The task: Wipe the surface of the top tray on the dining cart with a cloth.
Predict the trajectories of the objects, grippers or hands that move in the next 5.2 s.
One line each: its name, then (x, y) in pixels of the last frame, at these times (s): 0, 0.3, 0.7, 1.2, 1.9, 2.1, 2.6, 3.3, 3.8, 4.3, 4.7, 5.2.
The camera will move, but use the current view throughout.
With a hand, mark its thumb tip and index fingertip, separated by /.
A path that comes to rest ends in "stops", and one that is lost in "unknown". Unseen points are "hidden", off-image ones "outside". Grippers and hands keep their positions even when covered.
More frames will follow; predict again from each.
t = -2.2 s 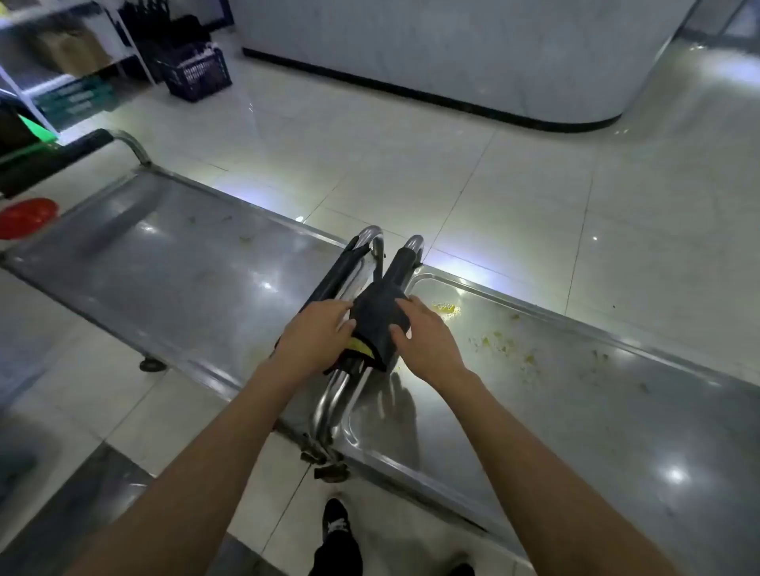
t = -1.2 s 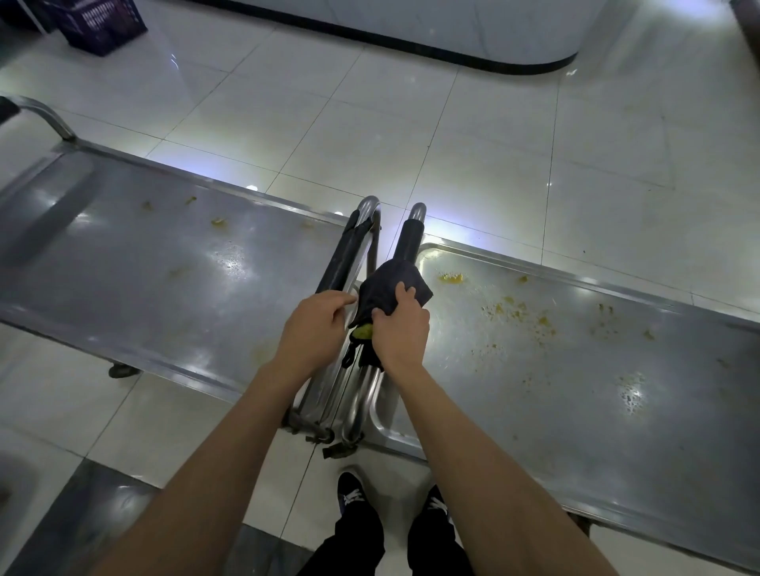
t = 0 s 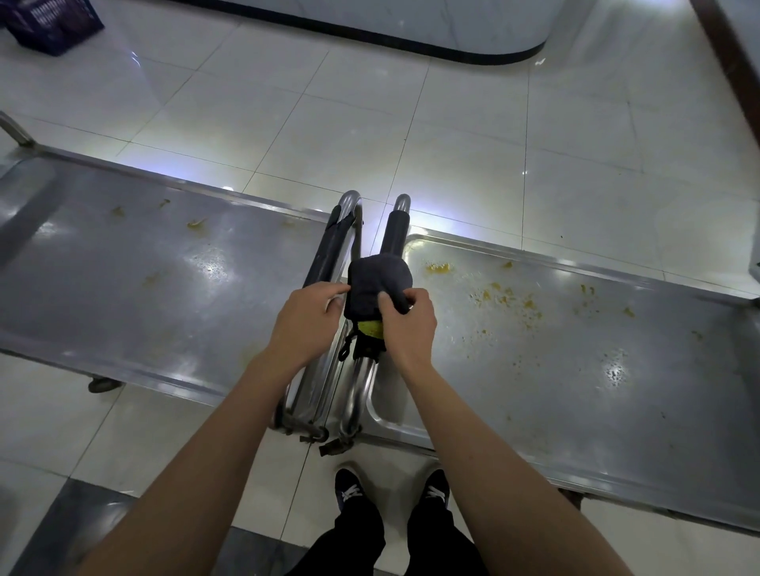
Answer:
dark cloth with yellow patch: (378, 289) (377, 289) (383, 289) (470, 271) (467, 242) (449, 238) (435, 248) (435, 248) (430, 249) (505, 263) (545, 274) (516, 268)
left hand: (336, 297)/(347, 283) (337, 296)/(348, 283) (350, 286)/(360, 275) (414, 281)/(423, 267) (433, 296)/(425, 284) (419, 299)/(414, 299) (419, 305)/(413, 289) (432, 329)/(422, 293) (432, 331)/(428, 292) (439, 334)/(435, 298) (453, 330)/(448, 298) (471, 344)/(463, 303)
right hand: (383, 297)/(402, 291) (375, 296)/(401, 287) (399, 296)/(406, 285) (481, 285)/(485, 268) (475, 251)/(475, 240) (457, 240)/(456, 236) (438, 268)/(431, 242) (431, 272)/(424, 243) (417, 264)/(411, 247) (494, 278)/(489, 260) (532, 286)/(529, 269) (502, 283)/(497, 265)

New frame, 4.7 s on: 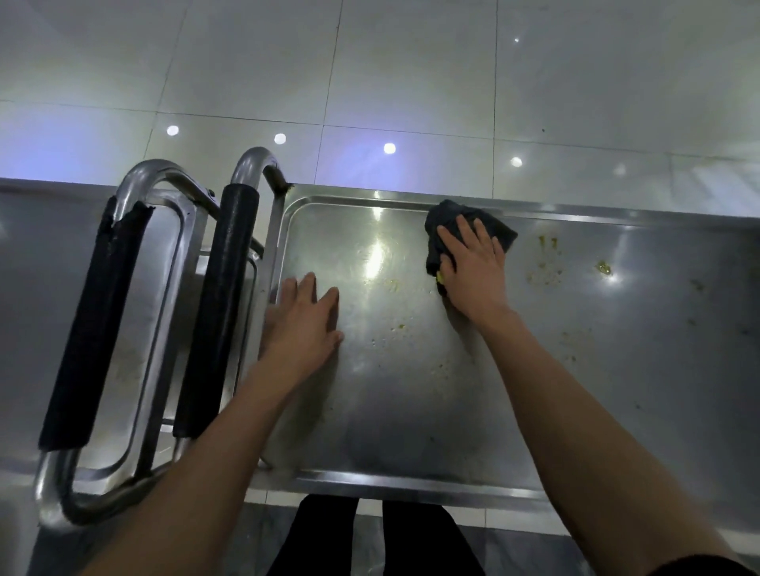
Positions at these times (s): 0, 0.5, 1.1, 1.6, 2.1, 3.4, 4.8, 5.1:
dark cloth with yellow patch: (463, 234) (424, 230) (563, 236) (457, 243) (316, 253) (535, 290) (366, 308) (480, 322)
left hand: (343, 332)/(335, 288) (373, 343)/(360, 288) (375, 338)/(362, 283) (351, 333)/(327, 285) (333, 344)/(306, 296) (341, 350)/(329, 316) (343, 398)/(325, 351) (349, 394)/(332, 350)
right hand: (448, 253)/(445, 226) (407, 254)/(402, 226) (546, 251)/(548, 226) (438, 262)/(436, 233) (310, 285)/(296, 247) (534, 311)/(526, 283) (365, 336)/(351, 304) (478, 351)/(467, 319)

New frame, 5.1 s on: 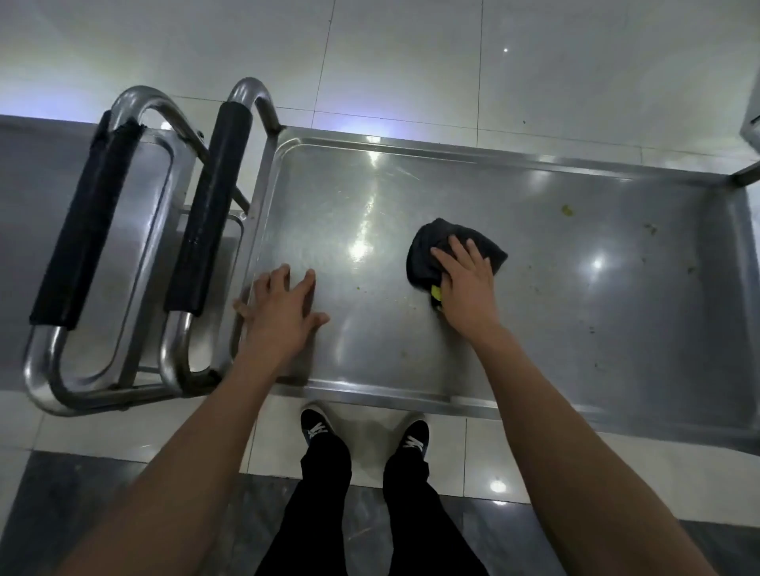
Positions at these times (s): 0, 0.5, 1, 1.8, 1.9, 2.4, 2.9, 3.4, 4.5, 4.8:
dark cloth with yellow patch: (449, 252) (500, 268) (392, 277) (278, 282) (282, 285) (409, 303) (524, 319) (482, 332) (263, 339) (264, 347)
left hand: (326, 315)/(311, 274) (324, 330)/(329, 317) (323, 358)/(319, 341) (297, 372)/(263, 343) (298, 373)/(263, 343) (309, 374)/(303, 339) (374, 369)/(374, 348) (350, 383)/(347, 364) (240, 431)/(249, 408) (241, 438)/(251, 405)
right hand: (447, 277)/(437, 250) (493, 291)/(488, 263) (387, 306)/(378, 274) (277, 315)/(257, 282) (282, 316)/(261, 286) (407, 331)/(395, 302) (521, 342)/(508, 315) (477, 363)/(467, 332) (266, 367)/(242, 342) (271, 373)/(246, 353)

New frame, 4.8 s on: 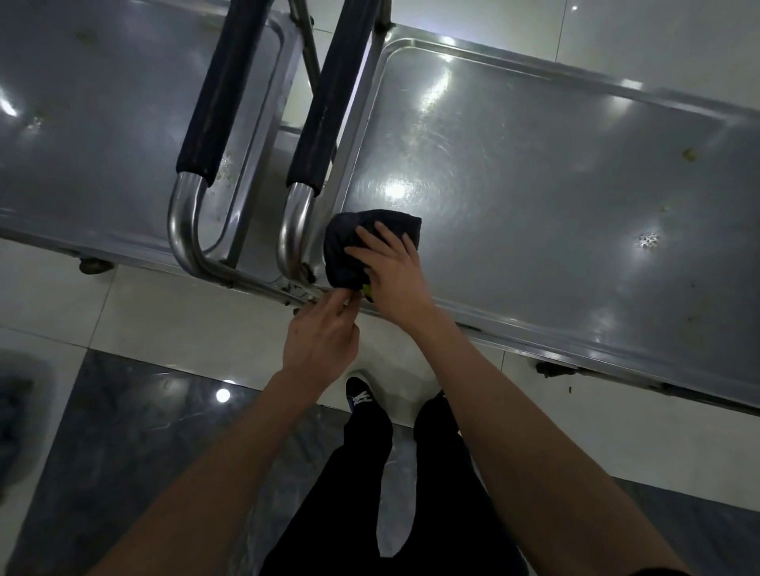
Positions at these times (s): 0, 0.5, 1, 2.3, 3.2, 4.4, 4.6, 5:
dark cloth with yellow patch: (367, 245) (466, 280) (581, 302) (619, 152) (606, 204) (579, 148) (581, 100) (573, 135)
left hand: (340, 327)/(350, 298) (361, 313)/(353, 305) (513, 317)/(502, 312) (557, 191)/(556, 157) (552, 189)/(550, 158) (508, 238)/(514, 194) stops
right hand: (371, 271)/(348, 248) (467, 309)/(449, 284) (577, 331)/(564, 303) (604, 178)/(604, 148) (593, 229)/(591, 200) (569, 167)/(565, 140) (572, 120)/(565, 95) (566, 152)/(556, 130)

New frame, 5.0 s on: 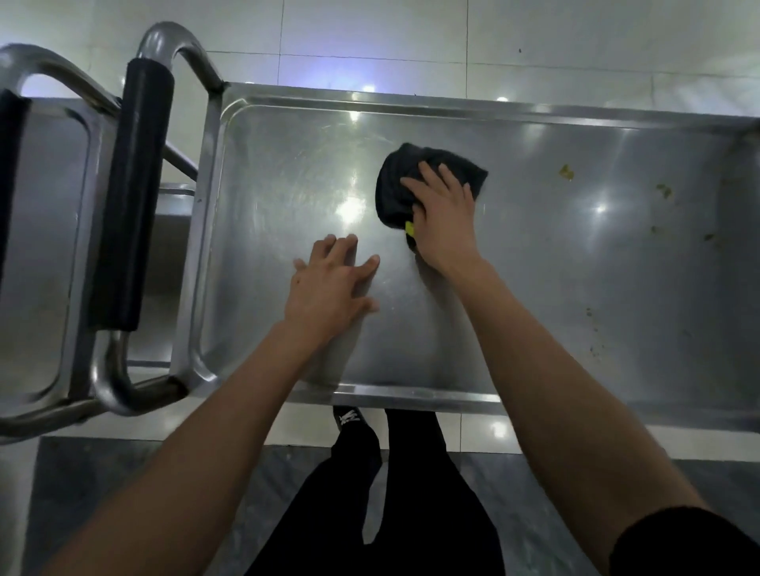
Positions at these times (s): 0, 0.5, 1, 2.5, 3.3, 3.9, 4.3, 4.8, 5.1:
dark cloth with yellow patch: (424, 183) (397, 360) (391, 279) (335, 324) (327, 219) (314, 125) (305, 177) (289, 254) (286, 283)
left hand: (378, 305)/(372, 258) (342, 308)/(336, 273) (324, 302)/(314, 260) (274, 319)/(281, 289) (277, 323)/(284, 284) (280, 323)/(286, 285) (277, 332)/(273, 296) (275, 382)/(260, 356) (279, 389)/(254, 378)
right hand: (420, 204)/(407, 178) (391, 391)/(379, 358) (386, 309)/(375, 276) (329, 353)/(317, 320) (327, 241)/(314, 214) (315, 149)/(298, 122) (305, 199)/(287, 174) (298, 278)/(273, 257) (300, 308)/(269, 291)

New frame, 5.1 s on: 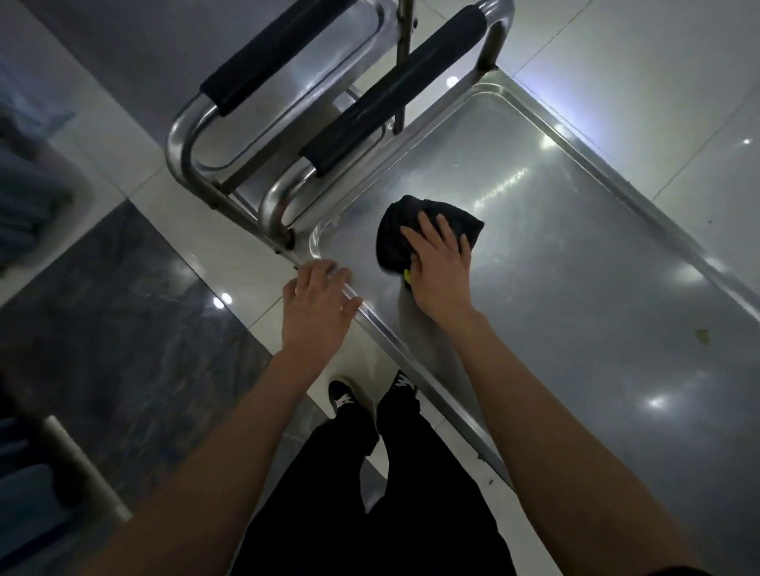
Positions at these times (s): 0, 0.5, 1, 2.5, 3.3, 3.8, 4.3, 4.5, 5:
dark cloth with yellow patch: (423, 233) (367, 263) (342, 240) (479, 118) (494, 213) (503, 286) (607, 326) (703, 336) (697, 296)
left hand: (356, 300)/(346, 277) (337, 316)/(322, 284) (334, 323)/(323, 294) (398, 253)/(378, 245) (401, 254)/(379, 242) (441, 304)/(445, 285) (539, 317)/(539, 300) (595, 335)/(596, 312) (633, 318)/(641, 298)
right hand: (416, 258)/(406, 228) (368, 288)/(350, 265) (344, 265)/(326, 242) (478, 136)/(464, 113) (485, 232)/(483, 203) (496, 315)/(500, 281) (629, 358)/(634, 329) (720, 369)/(731, 340) (693, 306)/(705, 283)

